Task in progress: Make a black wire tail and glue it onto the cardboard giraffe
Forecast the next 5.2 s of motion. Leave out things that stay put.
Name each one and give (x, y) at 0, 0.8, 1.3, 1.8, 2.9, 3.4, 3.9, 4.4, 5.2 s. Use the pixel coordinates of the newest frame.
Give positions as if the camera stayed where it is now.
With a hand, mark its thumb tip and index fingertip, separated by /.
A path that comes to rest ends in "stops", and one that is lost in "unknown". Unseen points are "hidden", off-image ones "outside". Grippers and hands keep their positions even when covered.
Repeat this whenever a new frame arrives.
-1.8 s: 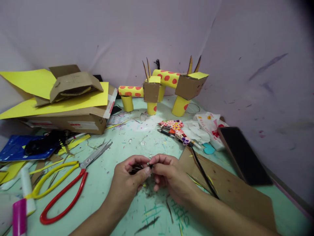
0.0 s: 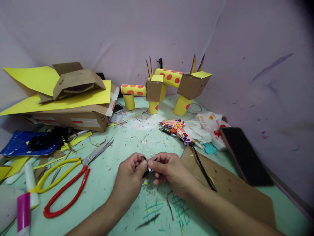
black wire bundle: (147, 167) (147, 164) (147, 167) (153, 150) (146, 159) stops
right hand: (144, 163)/(149, 165) (160, 147)/(161, 143) (145, 164)/(149, 165) (156, 148)/(160, 149) (151, 152)/(155, 155) (147, 161)/(152, 159) (153, 145)/(153, 151) (149, 158)/(151, 162) (150, 166)/(152, 164)

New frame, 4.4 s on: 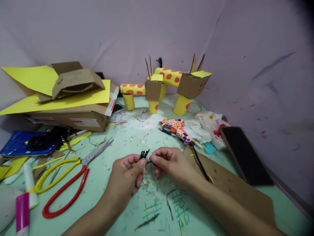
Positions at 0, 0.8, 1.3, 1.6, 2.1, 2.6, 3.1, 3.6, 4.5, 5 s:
left hand: (150, 159)/(144, 166) (150, 159)/(144, 165) (152, 161)/(147, 170) (152, 159)/(147, 169) (154, 163)/(147, 166) (153, 164)/(148, 167) (151, 165)/(148, 169) (151, 162)/(146, 167) (150, 160)/(145, 164) (148, 156)/(144, 160)
right hand: (148, 157)/(150, 162) (149, 166)/(152, 163) (150, 155)/(153, 160) (151, 156)/(154, 158) (153, 160)/(156, 155) (151, 167)/(155, 155) (152, 168)/(156, 155) (151, 165)/(157, 150) (155, 166)/(159, 153) (156, 164)/(153, 161)

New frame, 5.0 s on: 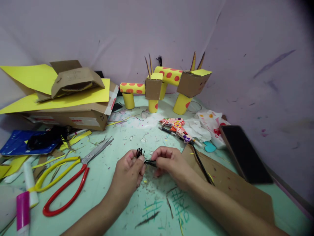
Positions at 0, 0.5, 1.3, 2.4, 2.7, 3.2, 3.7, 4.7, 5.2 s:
left hand: (147, 154)/(144, 159) (151, 157)/(146, 161) (152, 158)/(148, 162) (151, 161)/(146, 164) (150, 160)/(146, 163) (147, 156)/(144, 161) (149, 157)/(146, 160) (152, 159)/(146, 162) (153, 161)/(146, 162)
right hand: (156, 162)/(153, 160) (148, 161)/(150, 157) (152, 157)/(155, 158) (150, 159)/(147, 157) (152, 161)/(150, 163) (154, 163)/(154, 163) (154, 151)/(153, 148) (147, 160)/(148, 159) (152, 151)/(155, 154)

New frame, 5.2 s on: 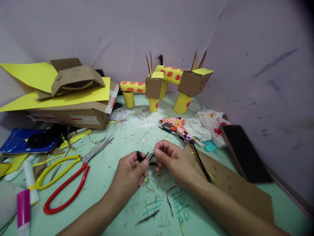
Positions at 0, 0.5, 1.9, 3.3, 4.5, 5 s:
left hand: (153, 160)/(146, 161) (147, 153)/(143, 158) (150, 160)/(146, 165) (150, 156)/(146, 160) stops
right hand: (153, 150)/(156, 153) (153, 153)/(154, 153) (151, 163)/(149, 165) (150, 162)/(147, 158) (150, 156)/(151, 156) (150, 159)/(151, 159)

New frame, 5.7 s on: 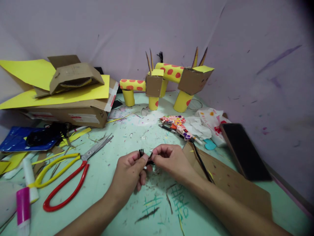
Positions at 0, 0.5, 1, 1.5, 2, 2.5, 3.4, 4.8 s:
left hand: (150, 154)/(149, 167) (152, 159)/(149, 164) (150, 163)/(147, 167) (148, 155)/(144, 160) (150, 159)/(147, 164) (147, 155)/(145, 158) (150, 156)/(145, 160) (149, 163)/(147, 165)
right hand: (152, 159)/(151, 158) (152, 162)/(150, 161) (152, 164)/(150, 165) (155, 163)/(154, 162) (153, 164)/(152, 164) (155, 167)/(155, 166) (154, 162)/(153, 163) (152, 163)/(150, 163)

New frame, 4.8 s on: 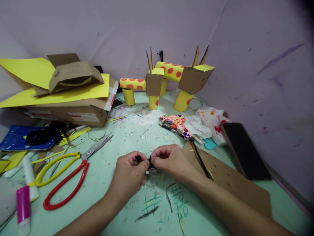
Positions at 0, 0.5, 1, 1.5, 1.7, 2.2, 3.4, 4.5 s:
left hand: (149, 162)/(147, 164) (148, 160)/(147, 161) (147, 159)/(144, 160) (150, 161)/(148, 161) (150, 161)/(148, 163) (148, 158)/(146, 161) (147, 161)/(148, 167) (143, 159)/(143, 163)
right hand: (152, 162)/(150, 162) (150, 161)/(149, 160) (156, 160)/(154, 159) (151, 162)/(151, 160) (150, 160)/(150, 158) (153, 156)/(151, 148) (151, 161)/(151, 162) (148, 155)/(147, 151)

